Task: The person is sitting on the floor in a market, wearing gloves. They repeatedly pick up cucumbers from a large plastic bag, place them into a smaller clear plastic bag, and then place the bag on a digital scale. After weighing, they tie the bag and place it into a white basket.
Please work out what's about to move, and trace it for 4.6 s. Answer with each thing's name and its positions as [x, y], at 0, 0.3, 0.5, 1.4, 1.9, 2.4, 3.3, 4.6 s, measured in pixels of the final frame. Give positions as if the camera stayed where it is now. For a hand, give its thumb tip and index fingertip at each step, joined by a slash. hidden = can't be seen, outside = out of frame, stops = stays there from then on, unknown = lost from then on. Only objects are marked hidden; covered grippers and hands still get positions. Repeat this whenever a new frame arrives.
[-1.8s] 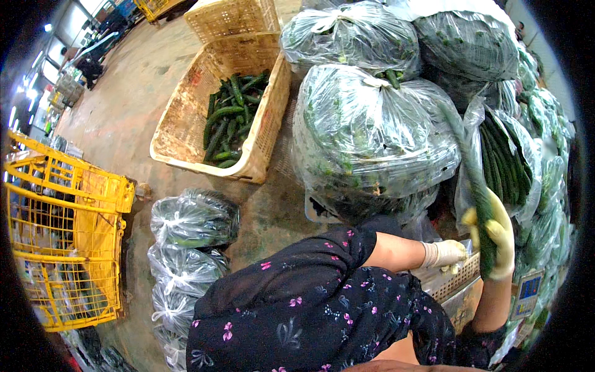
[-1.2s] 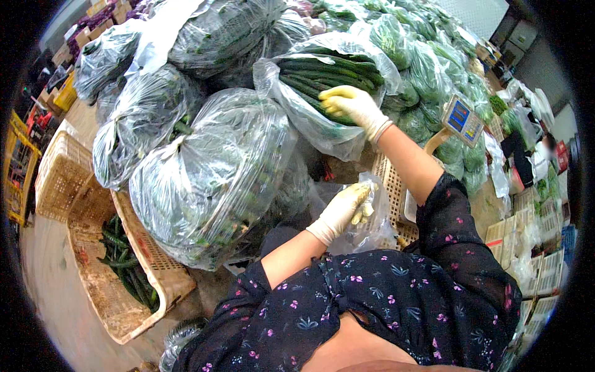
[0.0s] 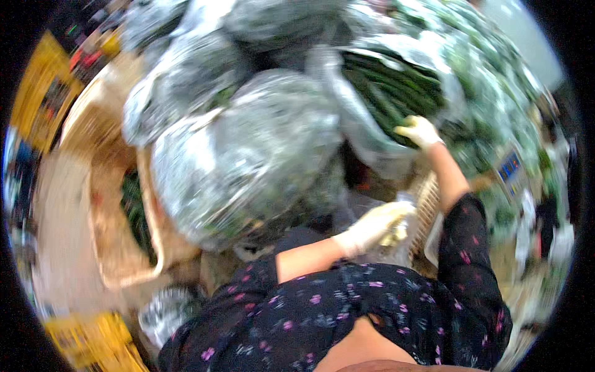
small clear plastic bag: [381, 232] [357, 213] [356, 218] [390, 243] [396, 240] [397, 241] [387, 266] [474, 251]
slender green cucumber: [386, 116] [434, 124] [378, 135] hidden hidden hidden hidden hidden
pair of cucumbers: hidden hidden hidden [372, 106] [369, 102] [385, 113] [417, 222] hidden
left hand: [406, 212]/[415, 215] [414, 206]/[418, 212] [410, 214]/[412, 221] [399, 215]/[408, 218] [400, 216]/[410, 217] [401, 202]/[410, 205] [443, 247]/[447, 232] unknown
right hand: [400, 128]/[408, 125] [439, 139]/[426, 132] [382, 155]/[367, 134] [391, 139]/[410, 120] [396, 140]/[406, 123] [413, 146]/[415, 135] [409, 293]/[413, 260] [464, 266]/[473, 253]

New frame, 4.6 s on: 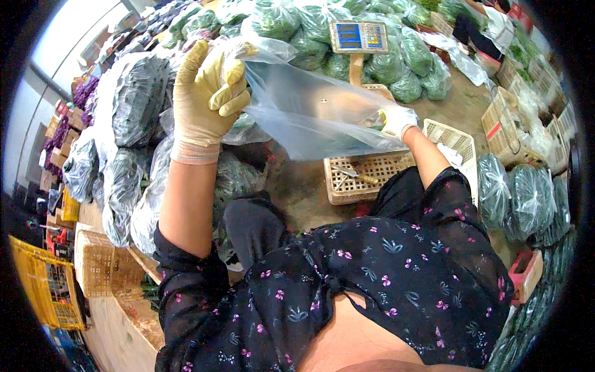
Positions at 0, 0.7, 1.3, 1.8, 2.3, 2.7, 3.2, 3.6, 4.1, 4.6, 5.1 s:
small clear plastic bag: [316, 112] [350, 128] [309, 138] [317, 132] [321, 131] [320, 133] [324, 129] [317, 118] [323, 129] [309, 133] [306, 151]
dark green cucumber: hidden hidden [225, 122] [233, 118] [212, 108] [238, 89] [274, 65] [360, 143] [334, 129] hidden hidden
pair of cucumbers: hidden hidden hidden hidden hidden [244, 123] [244, 123] [244, 123] [244, 123] [231, 107] [221, 116]
left hand: [197, 43]/[252, 44] [317, 134]/[327, 131] [319, 147]/[329, 144] [316, 137]/[328, 140] [310, 135]/[318, 135] [293, 125]/[301, 121] [284, 118]/[299, 111] [268, 112]/[290, 99] [305, 124]/[316, 116] [303, 134]/[312, 127] [301, 142]/[310, 137]
right hand: [383, 130]/[382, 114] [305, 85]/[301, 83] [240, 133]/[245, 120] [246, 126]/[258, 115] [235, 98]/[241, 90] [255, 81]/[251, 95] [298, 93]/[288, 87] [391, 144]/[381, 141] [274, 99]/[275, 97] [264, 99]/[264, 96] [243, 125]/[236, 101]

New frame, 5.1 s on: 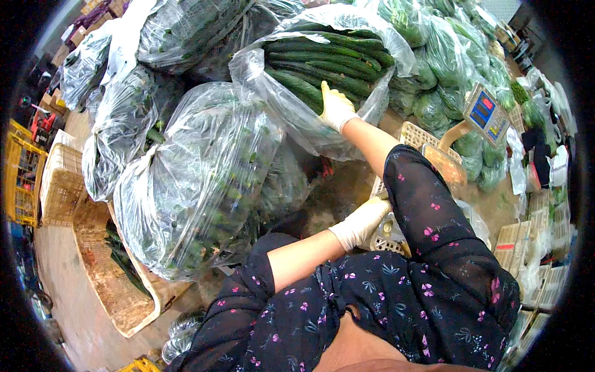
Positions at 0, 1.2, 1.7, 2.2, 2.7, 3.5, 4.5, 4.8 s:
small clear plastic bag: [395, 219] [484, 257] [485, 270] [453, 219] [486, 253] [432, 215] [472, 215] [459, 206]
pair of cucumbers: [299, 90] [463, 262] [460, 239] [436, 205] [430, 199] hidden hidden hidden
left hand: [397, 207]/[406, 204] [432, 193]/[436, 170] [451, 266]/[464, 218] [434, 190]/[447, 177] [445, 211]/[453, 181] [423, 233]/[420, 214] [401, 248]/[412, 235] [409, 241]/[419, 227]
right hand: [320, 117]/[326, 83] [466, 305]/[443, 278] [470, 228]/[459, 226] [456, 191]/[452, 191] [445, 212]/[447, 208] [380, 138]/[378, 132] [309, 113]/[318, 118] [300, 131]/[317, 119]

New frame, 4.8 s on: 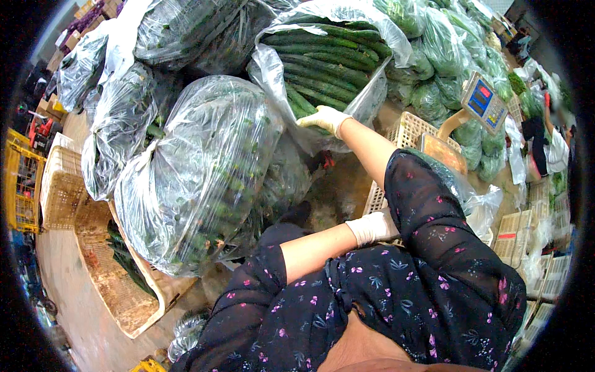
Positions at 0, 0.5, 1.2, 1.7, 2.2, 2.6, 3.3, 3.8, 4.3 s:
small clear plastic bag: [460, 191] [417, 195] [487, 234] [487, 234] [479, 226] [492, 234] [494, 225] [488, 222] [448, 202]
pair of long cucumbers: [299, 104] [321, 86] [496, 198] [473, 206] [552, 253] [489, 203] [461, 187] [458, 193] [457, 205]
scarred cucumber: hidden [326, 103] [436, 183] [416, 201] [419, 202] [429, 202] [433, 198] [433, 197] [404, 196]
left hand: [412, 227]/[421, 214] [413, 226]/[411, 215] [431, 176]/[444, 167] [438, 191]/[439, 179] [435, 190]/[442, 163] [444, 183]/[451, 154] [447, 195]/[454, 163] [446, 202]/[452, 171] [420, 175]/[424, 158]
right hand: [299, 122]/[314, 110] [343, 101]/[339, 108] [475, 212]/[443, 200] [430, 223]/[419, 207] [488, 242]/[478, 197] [445, 214]/[453, 186] [442, 200]/[442, 192] [424, 195]/[430, 186] [453, 191]/[453, 178]

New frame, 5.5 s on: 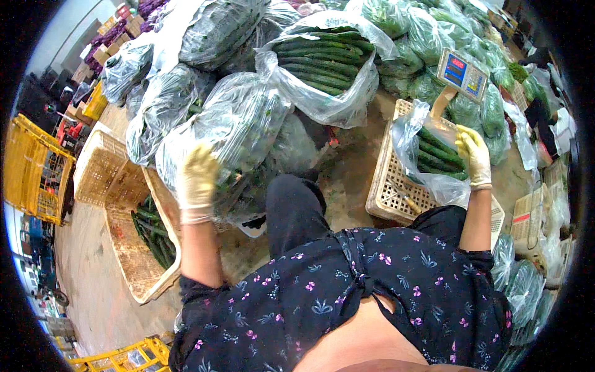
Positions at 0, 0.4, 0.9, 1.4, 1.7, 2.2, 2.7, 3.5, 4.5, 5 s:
bunch of cucumbers: hidden hidden hidden [308, 88] [307, 86] [321, 76] [300, 109] [303, 112] [332, 106] [348, 105]
thin dark cucumber: hidden hidden hidden hidden hidden hidden hidden [309, 96] [335, 77] [350, 80]
left hand: [190, 154]/[201, 146] [319, 108]/[324, 109] [310, 103]/[316, 105] [314, 105]/[312, 105] [319, 106]/[317, 106] [317, 100]/[319, 102] [309, 103]/[310, 100] [307, 103]/[307, 97] [331, 96]/[342, 93] [336, 100]/[354, 99]
right hand: [464, 135]/[460, 128] [377, 70]/[370, 67] [325, 127]/[325, 124] [331, 100]/[340, 86] [331, 106]/[337, 89] [346, 92]/[352, 94] [328, 93]/[328, 90] [321, 108]/[322, 94] [359, 129]/[364, 94] [362, 103]/[365, 91]

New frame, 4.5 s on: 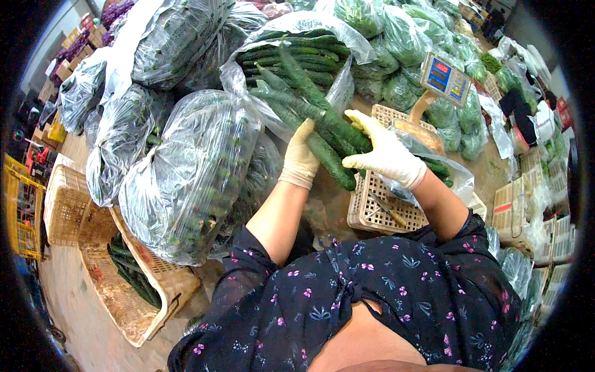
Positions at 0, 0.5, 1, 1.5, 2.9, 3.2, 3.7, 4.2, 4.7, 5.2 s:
small clear plastic bag: [423, 172] [423, 172] [423, 172] [423, 172] [431, 175] [425, 178] [432, 170] [401, 197] [388, 204] [416, 171]
bunch of cucumbers: [311, 130] [329, 127] [371, 144] [418, 173] [391, 205] [409, 161] [404, 156] stops
thin dark cucumber: [316, 98] [333, 100] hidden hidden hidden [414, 179] [418, 182] [413, 184] [100, 267] hidden
left hand: [311, 120]/[322, 112] [317, 124]/[336, 119] [377, 165]/[364, 135] [430, 203]/[431, 165] [401, 118]/[413, 125] [393, 149]/[398, 144] [392, 117]/[410, 124] [391, 147]/[403, 154] [369, 166]/[383, 159] [376, 150]/[393, 133]
right hand: [347, 162]/[350, 117] [349, 130]/[351, 113] [374, 179]/[362, 142] [434, 183]/[413, 162] [424, 192]/[399, 187] [445, 163]/[429, 155] [442, 170]/[427, 165] [423, 145]/[392, 153] [138, 199]/[136, 187] [398, 184]/[390, 180]

